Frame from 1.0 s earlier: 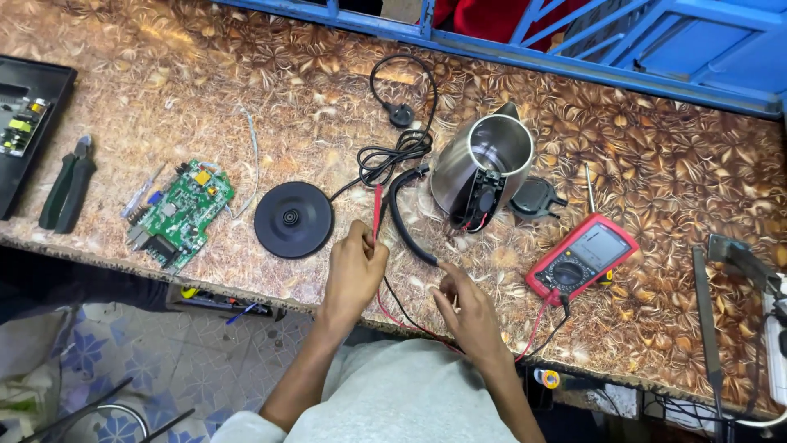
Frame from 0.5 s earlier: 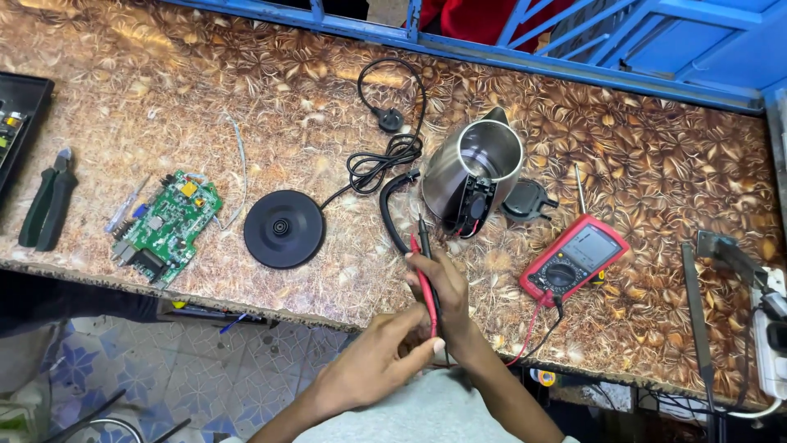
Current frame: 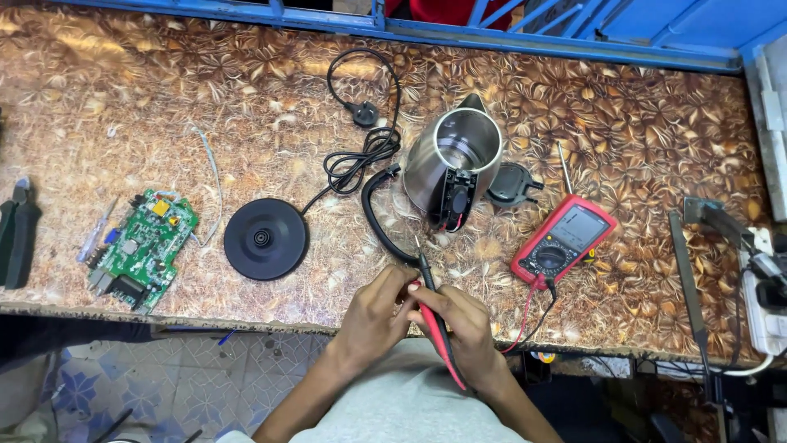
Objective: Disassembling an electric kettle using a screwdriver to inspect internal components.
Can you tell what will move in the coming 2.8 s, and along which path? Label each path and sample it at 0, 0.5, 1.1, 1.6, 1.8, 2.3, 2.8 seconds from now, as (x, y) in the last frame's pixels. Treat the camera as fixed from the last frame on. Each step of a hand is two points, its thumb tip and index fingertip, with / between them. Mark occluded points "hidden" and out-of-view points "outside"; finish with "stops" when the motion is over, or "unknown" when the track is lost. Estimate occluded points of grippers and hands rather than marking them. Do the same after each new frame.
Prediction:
red multimeter probe: (434, 332) (321, 272) (426, 320) (412, 297) (406, 268) (426, 258) (422, 256)
black multimeter probe: (433, 293) (564, 317) (506, 328) (506, 302) (495, 266) (472, 250) (493, 254)
left hand: (415, 296)/(416, 277) (344, 252)/(356, 243) (461, 301)/(458, 291) (444, 275)/(440, 259) (432, 244)/(427, 230) (455, 230)/(464, 199) (451, 240)/(455, 196)
right hand: (412, 315)/(416, 287) (602, 332)/(569, 301) (496, 328)/(487, 325) (502, 302)/(490, 295) (484, 255)/(477, 235) (457, 235)/(450, 217) (475, 237)/(468, 222)

